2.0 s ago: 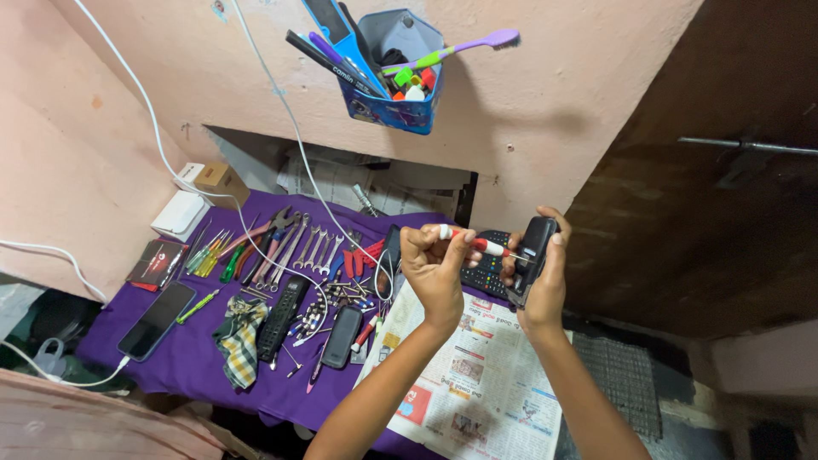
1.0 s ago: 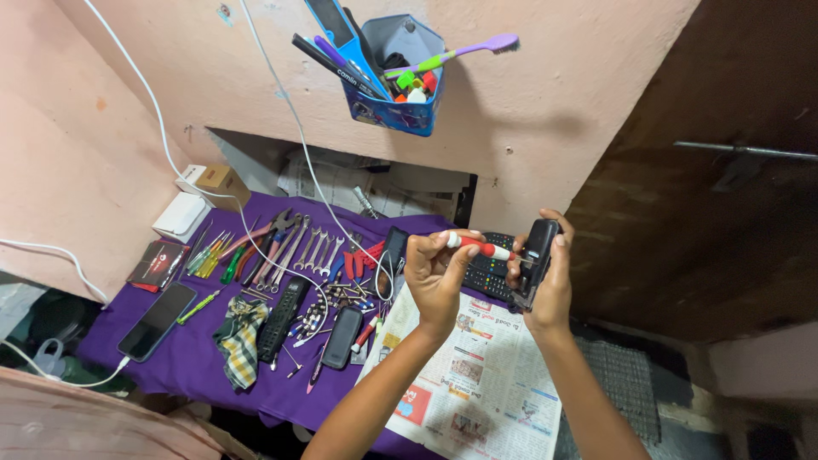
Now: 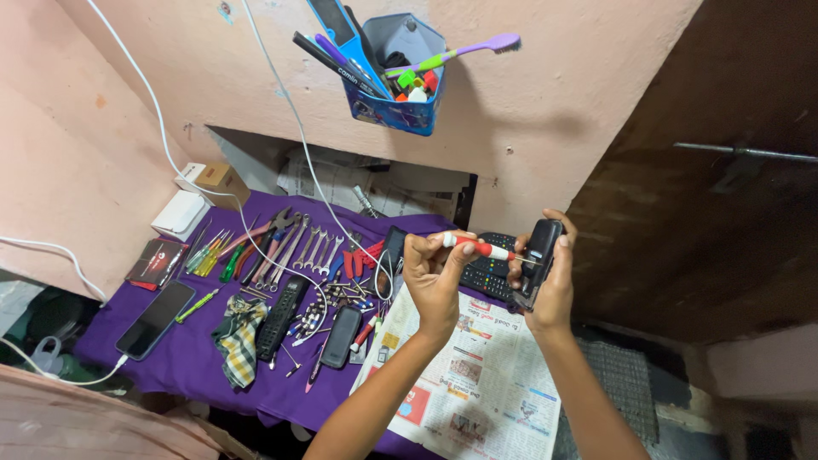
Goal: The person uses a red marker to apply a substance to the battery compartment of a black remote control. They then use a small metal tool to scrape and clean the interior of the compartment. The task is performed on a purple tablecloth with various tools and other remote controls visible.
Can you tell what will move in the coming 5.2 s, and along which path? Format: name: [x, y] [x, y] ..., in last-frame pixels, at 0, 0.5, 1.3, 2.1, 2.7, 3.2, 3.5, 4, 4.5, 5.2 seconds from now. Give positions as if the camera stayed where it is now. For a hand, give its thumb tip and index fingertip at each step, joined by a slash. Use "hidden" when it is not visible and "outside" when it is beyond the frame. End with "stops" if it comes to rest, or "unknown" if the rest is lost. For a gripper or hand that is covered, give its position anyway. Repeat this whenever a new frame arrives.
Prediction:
red and white screwdriver: [482, 248] [484, 252] [485, 250] [489, 250] [483, 249] [484, 248] [481, 247] [480, 262] [508, 292] [538, 341]
black phone with open battery compartment: [538, 263] [539, 263] [538, 264] [538, 267] [532, 269] [537, 266] [530, 269] [537, 266] [557, 268] [572, 308]
left hand: [465, 246]/[442, 249] [469, 253]/[444, 250] [469, 250]/[441, 251] [471, 251]/[447, 249] [471, 244]/[440, 248] [462, 244]/[436, 244] [463, 242]/[442, 232] [483, 265]/[486, 257] [521, 301]/[517, 286] [543, 343]/[551, 327]
right hand: [565, 237]/[546, 214] [566, 237]/[546, 214] [567, 238]/[548, 215] [568, 239]/[544, 217] [557, 240]/[536, 220] [563, 236]/[539, 217] [554, 239]/[530, 220] [568, 236]/[541, 217] [597, 259]/[585, 226] [610, 300]/[602, 273]

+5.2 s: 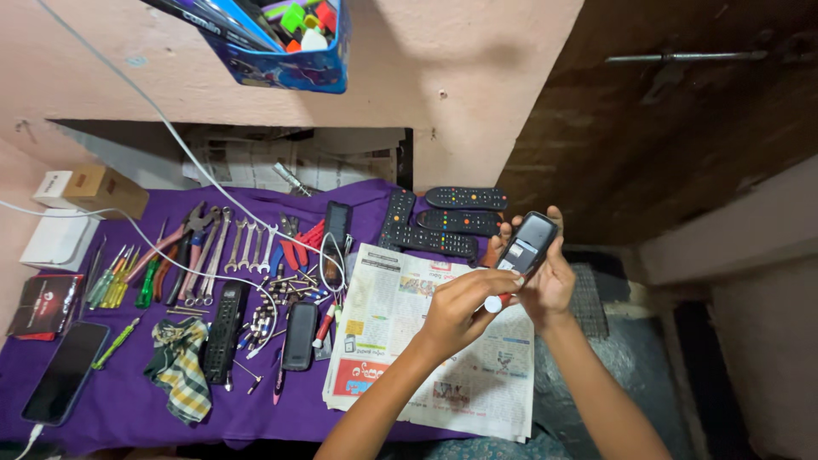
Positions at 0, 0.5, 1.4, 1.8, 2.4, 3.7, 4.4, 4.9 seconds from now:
red and white screwdriver: [501, 299] [497, 311] [475, 305] [468, 311] [474, 323] [480, 326] [479, 320] [482, 314]
black phone with open battery compartment: [525, 250] [518, 268] [523, 285] [505, 293] stops
left hand: [505, 299]/[512, 283] [503, 312]/[506, 297] [484, 307]/[478, 298] [476, 312]/[469, 303] [486, 328]/[478, 313] [491, 330]/[483, 317] [489, 327]/[479, 307] [483, 321]/[471, 315]
right hand: [562, 236]/[551, 209] [549, 259]/[544, 233] [557, 287]/[559, 263] [543, 291]/[538, 272] [536, 293]/[533, 271] [537, 294]/[533, 273] [531, 299]/[528, 279] [530, 297]/[524, 274]

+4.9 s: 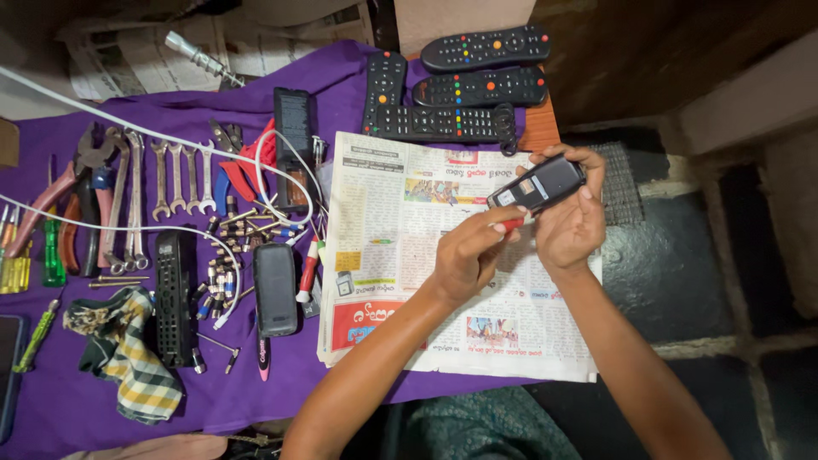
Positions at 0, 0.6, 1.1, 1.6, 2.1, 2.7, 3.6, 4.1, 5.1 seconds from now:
red and white screwdriver: [513, 224] [530, 222] [546, 205] [532, 208] [513, 204] [516, 211] [503, 192] [483, 180] hidden
black phone with open battery compartment: [537, 187] [545, 191] [554, 190] [546, 190] [538, 191] [540, 192] [535, 191] [529, 189] [544, 184]
left hand: [513, 232]/[499, 226] [522, 230]/[523, 221] [536, 218]/[543, 200] [522, 217]/[525, 197] [534, 208]/[503, 191] [521, 218]/[509, 203] [503, 198]/[480, 188] [480, 187]/[459, 176] [524, 224]/[527, 212]
right hand: [582, 189]/[570, 157] [582, 192]/[575, 147] [579, 197]/[573, 155] [574, 195]/[570, 157] [565, 196]/[568, 158] [565, 197]/[567, 160] [590, 190]/[585, 131] [577, 186]/[562, 132] [594, 178]/[590, 132]

